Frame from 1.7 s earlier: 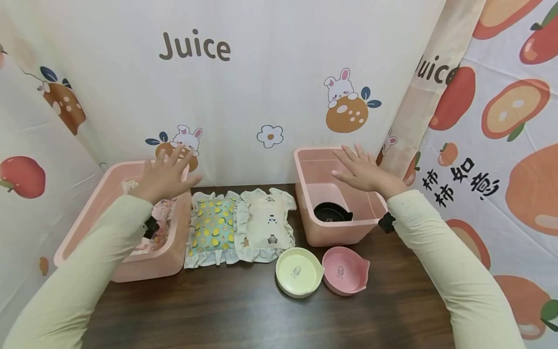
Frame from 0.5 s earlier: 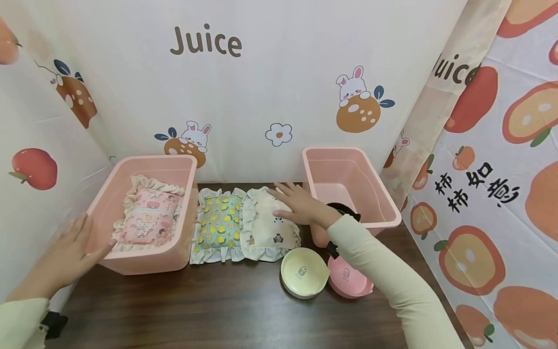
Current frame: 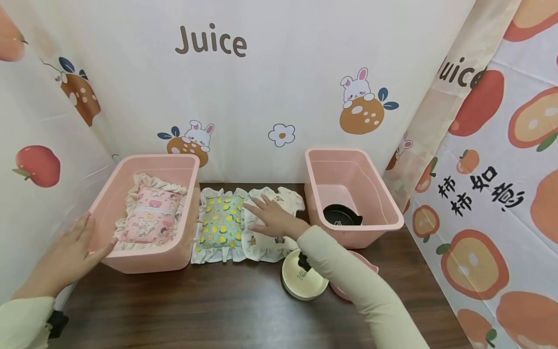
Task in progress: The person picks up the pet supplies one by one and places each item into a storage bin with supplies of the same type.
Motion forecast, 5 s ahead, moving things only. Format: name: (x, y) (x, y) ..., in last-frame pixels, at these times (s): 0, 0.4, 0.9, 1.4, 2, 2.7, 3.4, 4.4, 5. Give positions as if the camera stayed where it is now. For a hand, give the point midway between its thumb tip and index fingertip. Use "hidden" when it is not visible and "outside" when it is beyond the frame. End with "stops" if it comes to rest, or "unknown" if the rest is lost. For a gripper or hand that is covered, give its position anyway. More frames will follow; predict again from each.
lemon-print ruffled pillow: (221, 223) (221, 223) (221, 223) (222, 222) (222, 220) (220, 205) (221, 181) (157, 188) (158, 195)
right hand: (245, 218) (220, 228) (211, 233) (217, 234) (221, 229) (227, 209) (225, 185) (158, 196) (163, 204)

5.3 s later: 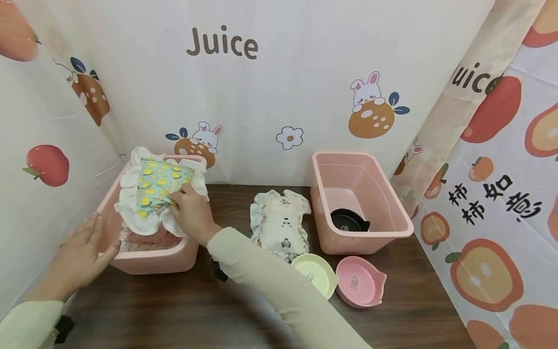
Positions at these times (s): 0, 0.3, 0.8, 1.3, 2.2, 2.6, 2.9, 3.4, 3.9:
lemon-print ruffled pillow: (163, 188) (153, 194) (161, 197) (158, 205) (160, 216) (164, 220) stops
right hand: (166, 200) (158, 206) (166, 216) (164, 218) (148, 226) (158, 212) (188, 195) (243, 191) (270, 203)

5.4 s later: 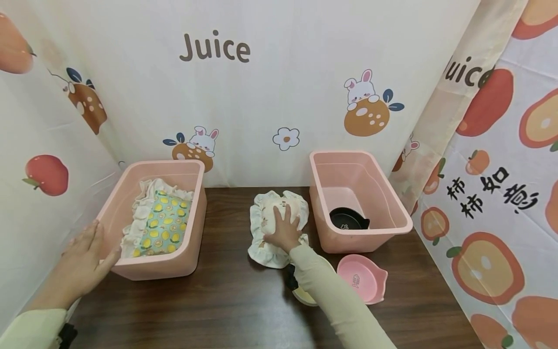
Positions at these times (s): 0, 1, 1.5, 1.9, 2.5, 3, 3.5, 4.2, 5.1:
cream animal-print ruffled pillow: (279, 226) (270, 219) (256, 209) (238, 199) (199, 197) (184, 210) (185, 214) (186, 215) (161, 201)
right hand: (268, 222) (263, 212) (251, 203) (234, 193) (195, 191) (173, 203) (193, 195) (201, 197) (181, 186)

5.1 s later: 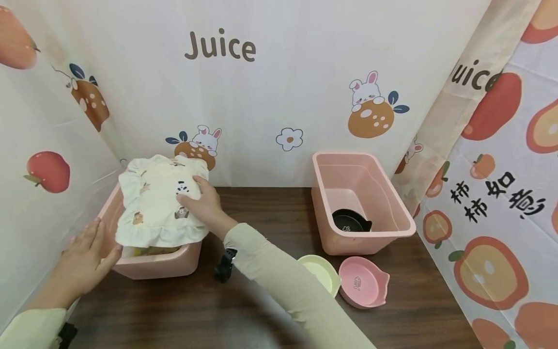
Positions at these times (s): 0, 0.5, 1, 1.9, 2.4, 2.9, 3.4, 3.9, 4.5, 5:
cream animal-print ruffled pillow: (164, 201) (160, 208) (157, 209) (157, 210) (157, 210) (162, 211) stops
left hand: (109, 235) (107, 236) (109, 235) (109, 237) (109, 235) (109, 236) (108, 237) (142, 215) (250, 193) (310, 195)
right hand: (184, 185) (178, 192) (154, 219) (152, 233) (152, 227) (168, 217) (229, 197) (307, 192) (364, 228) (369, 263)

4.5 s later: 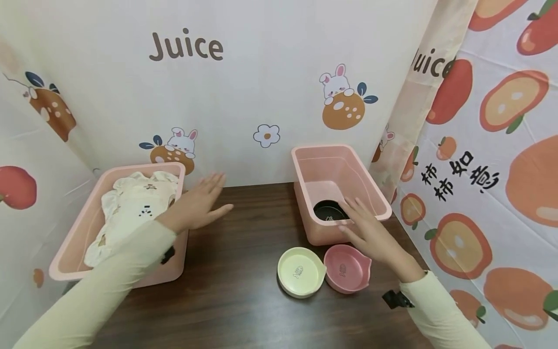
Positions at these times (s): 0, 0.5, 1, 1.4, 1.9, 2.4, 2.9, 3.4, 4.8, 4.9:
pale yellow pet bowl: (301, 271) (301, 271) (301, 271) (301, 271) (301, 271) (301, 271) (302, 272) (302, 271) (328, 267) (335, 261)
left hand: (227, 191) (288, 189) (317, 199) stops
right hand: (340, 216) (347, 250) (336, 277) (322, 287) (310, 291) (300, 301) (297, 298) (296, 298) (326, 300) (331, 292)

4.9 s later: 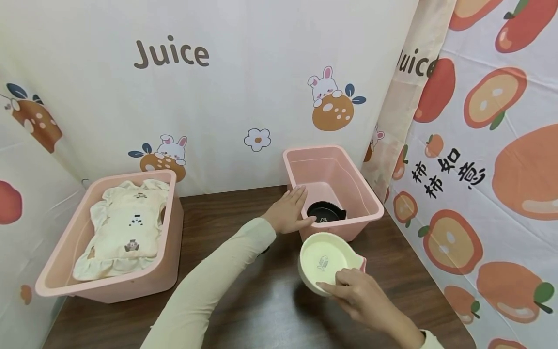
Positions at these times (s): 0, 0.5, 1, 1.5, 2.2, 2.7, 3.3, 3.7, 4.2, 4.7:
pale yellow pet bowl: (327, 263) (349, 228) (353, 196) (335, 186) (325, 194) (324, 201) (322, 205) stops
right hand: (324, 295) (344, 258) (346, 219) (330, 203) (322, 207) (324, 215) (324, 218) (326, 221) (328, 224) (329, 225)

